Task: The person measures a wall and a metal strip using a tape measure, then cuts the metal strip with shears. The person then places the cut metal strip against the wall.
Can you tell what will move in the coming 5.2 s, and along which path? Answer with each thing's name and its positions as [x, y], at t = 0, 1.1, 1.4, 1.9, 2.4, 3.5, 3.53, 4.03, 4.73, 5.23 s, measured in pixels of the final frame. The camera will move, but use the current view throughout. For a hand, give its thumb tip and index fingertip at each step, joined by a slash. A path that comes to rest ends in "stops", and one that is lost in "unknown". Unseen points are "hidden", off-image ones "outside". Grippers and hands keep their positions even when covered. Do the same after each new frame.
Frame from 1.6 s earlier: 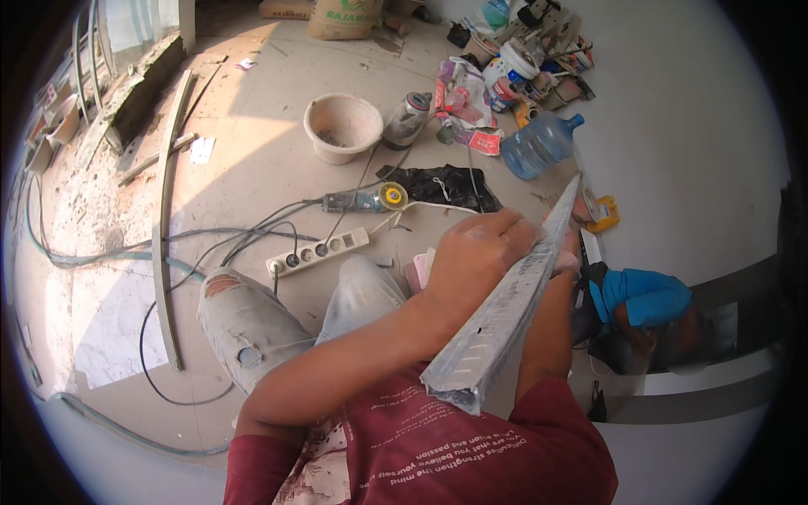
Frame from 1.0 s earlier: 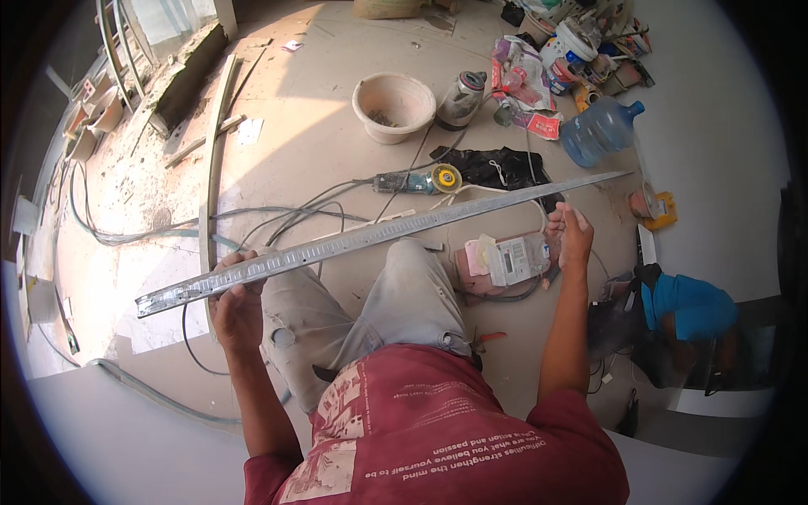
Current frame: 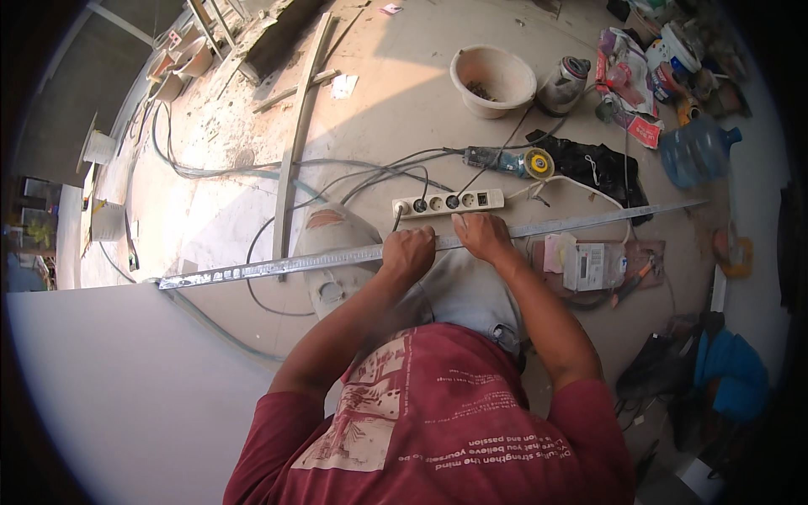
long silver metal strip: [444, 242] [455, 230] [459, 228] [507, 234] [548, 220] [634, 329] [633, 330] [597, 285] [531, 224] [543, 199]
left hand: [428, 244]/[422, 241] [448, 242]/[434, 236] [450, 238]/[435, 235] [340, 238]/[322, 220] [222, 293]/[206, 289] [209, 428]/[182, 415] [212, 429]/[183, 417] [168, 374]/[155, 329] [136, 295]/[154, 267] [134, 272]/[152, 242]
right hand: [455, 219]/[466, 222] [489, 226]/[493, 215] [479, 229]/[488, 217] [492, 247]/[496, 225] [543, 231]/[546, 214] [659, 280]/[668, 276] [656, 284]/[663, 280] [623, 282]/[625, 279] [698, 168]/[695, 162] [678, 212]/[679, 212]

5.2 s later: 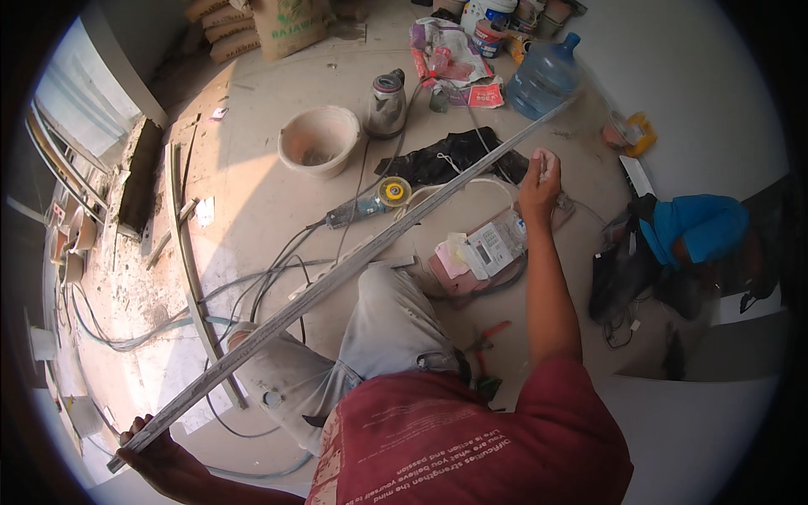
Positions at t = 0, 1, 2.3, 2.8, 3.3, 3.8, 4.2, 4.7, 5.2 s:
long silver metal strip: [398, 230] [358, 282] [55, 344] hidden hidden hidden hidden hidden hidden
left hand: [124, 454]/[122, 426] [146, 441]/[148, 421] unknown
right hand: [535, 154]/[537, 152] [486, 327]/[491, 322] unknown

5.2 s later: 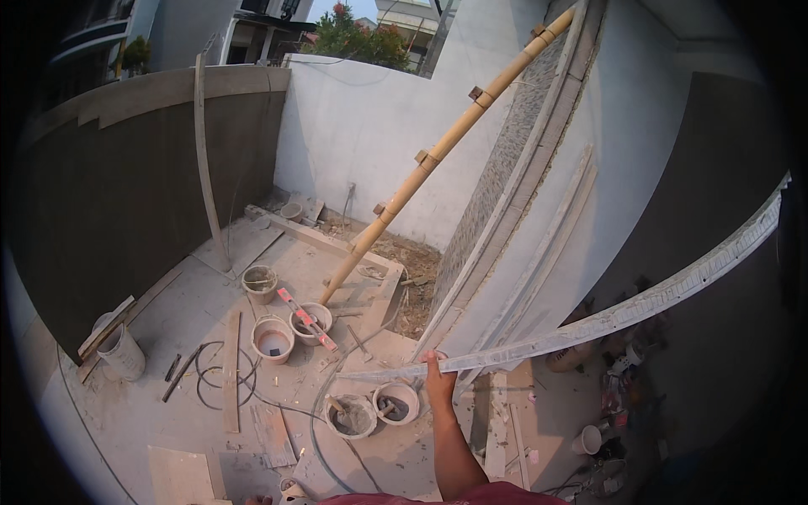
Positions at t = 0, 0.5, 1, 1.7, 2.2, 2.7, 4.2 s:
long silver metal strip: [473, 360] [391, 323] [226, 339] [265, 298] [368, 232] [432, 208] [516, 163]
left hand: [270, 497]/[260, 494] [263, 409]/[255, 395] [216, 351]/[198, 309] [195, 277]/[194, 254] [363, 228]/[363, 213] [437, 205]/[433, 196] [511, 197]/[510, 193]
right hand: [430, 352]/[424, 355] [353, 323]/[356, 324] [233, 344]/[235, 332] [383, 497]/[393, 504] [401, 472]/[400, 479] [429, 484]/[424, 490] [522, 132]/[524, 119]

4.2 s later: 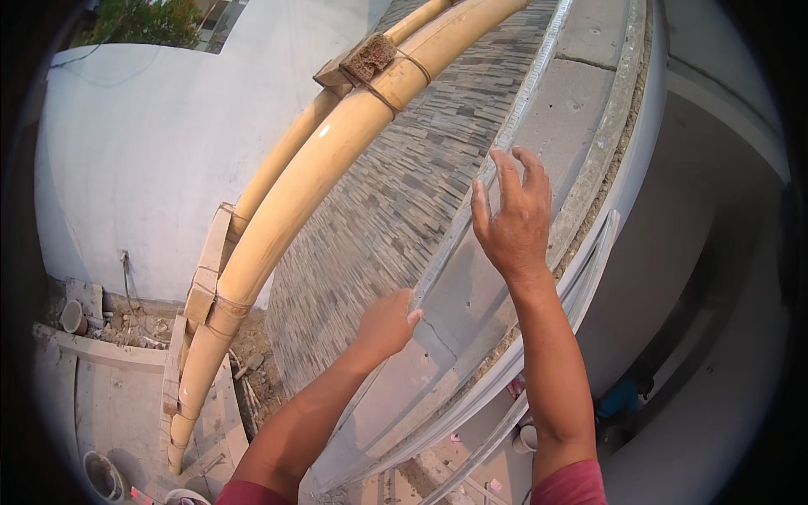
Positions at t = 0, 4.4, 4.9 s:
left hand: [419, 314]/[407, 297] [175, 398]/[171, 400] [344, 393]/[357, 382]

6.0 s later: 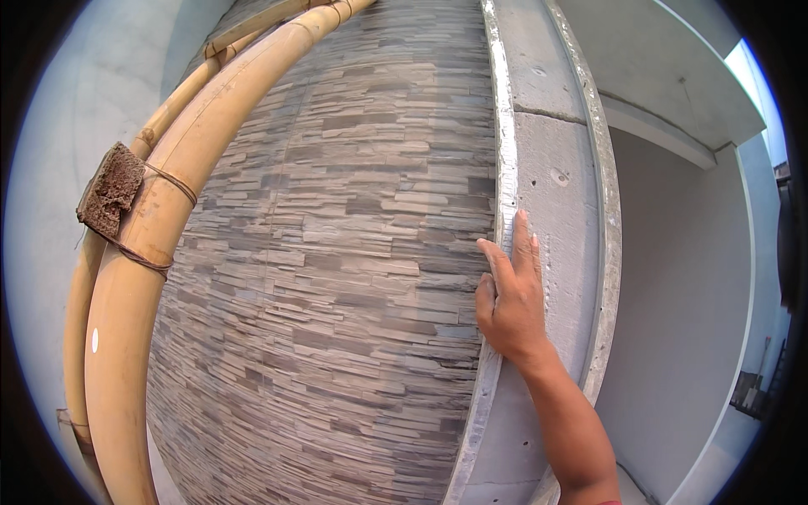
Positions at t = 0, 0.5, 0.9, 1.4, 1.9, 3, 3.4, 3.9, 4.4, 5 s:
long silver metal strip: [495, 328] [482, 329] [471, 338] [470, 338] [347, 320] [277, 341] [277, 341] [277, 341] hidden hidden
right hand: [492, 281]/[487, 246] [487, 281]/[479, 253] [481, 281]/[475, 257] [477, 286]/[477, 254] outside/[443, 481] outside unknown

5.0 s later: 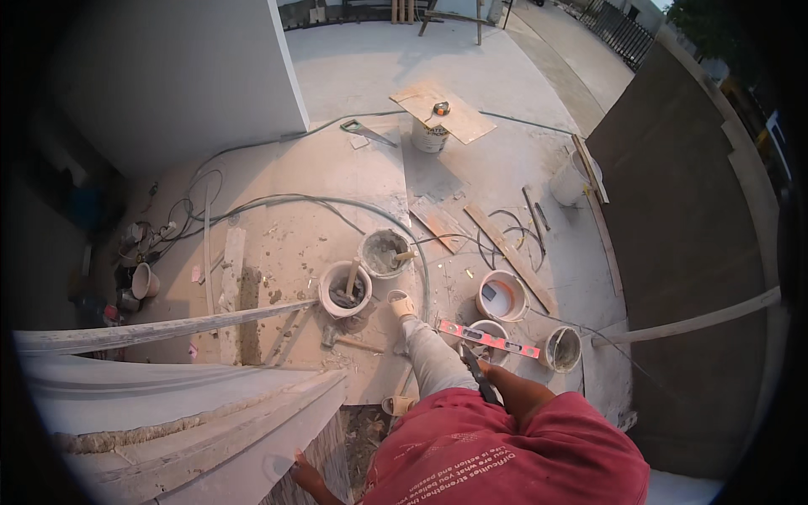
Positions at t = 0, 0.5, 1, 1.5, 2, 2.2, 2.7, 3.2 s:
left hand: [298, 452]/[297, 457] [343, 353]/[347, 363] [308, 303]/[312, 311] [345, 293]/[343, 300] [305, 177]/[305, 189] [295, 171]/[295, 179] [313, 214]/[317, 222] [284, 120]/[284, 129]
right hand: [460, 362]/[457, 371] [439, 286]/[443, 293] [472, 282]/[471, 289] [464, 236]/[463, 242] [371, 152]/[374, 159] [350, 142]/[353, 148] [342, 118]/[344, 123] [368, 91]/[369, 94]

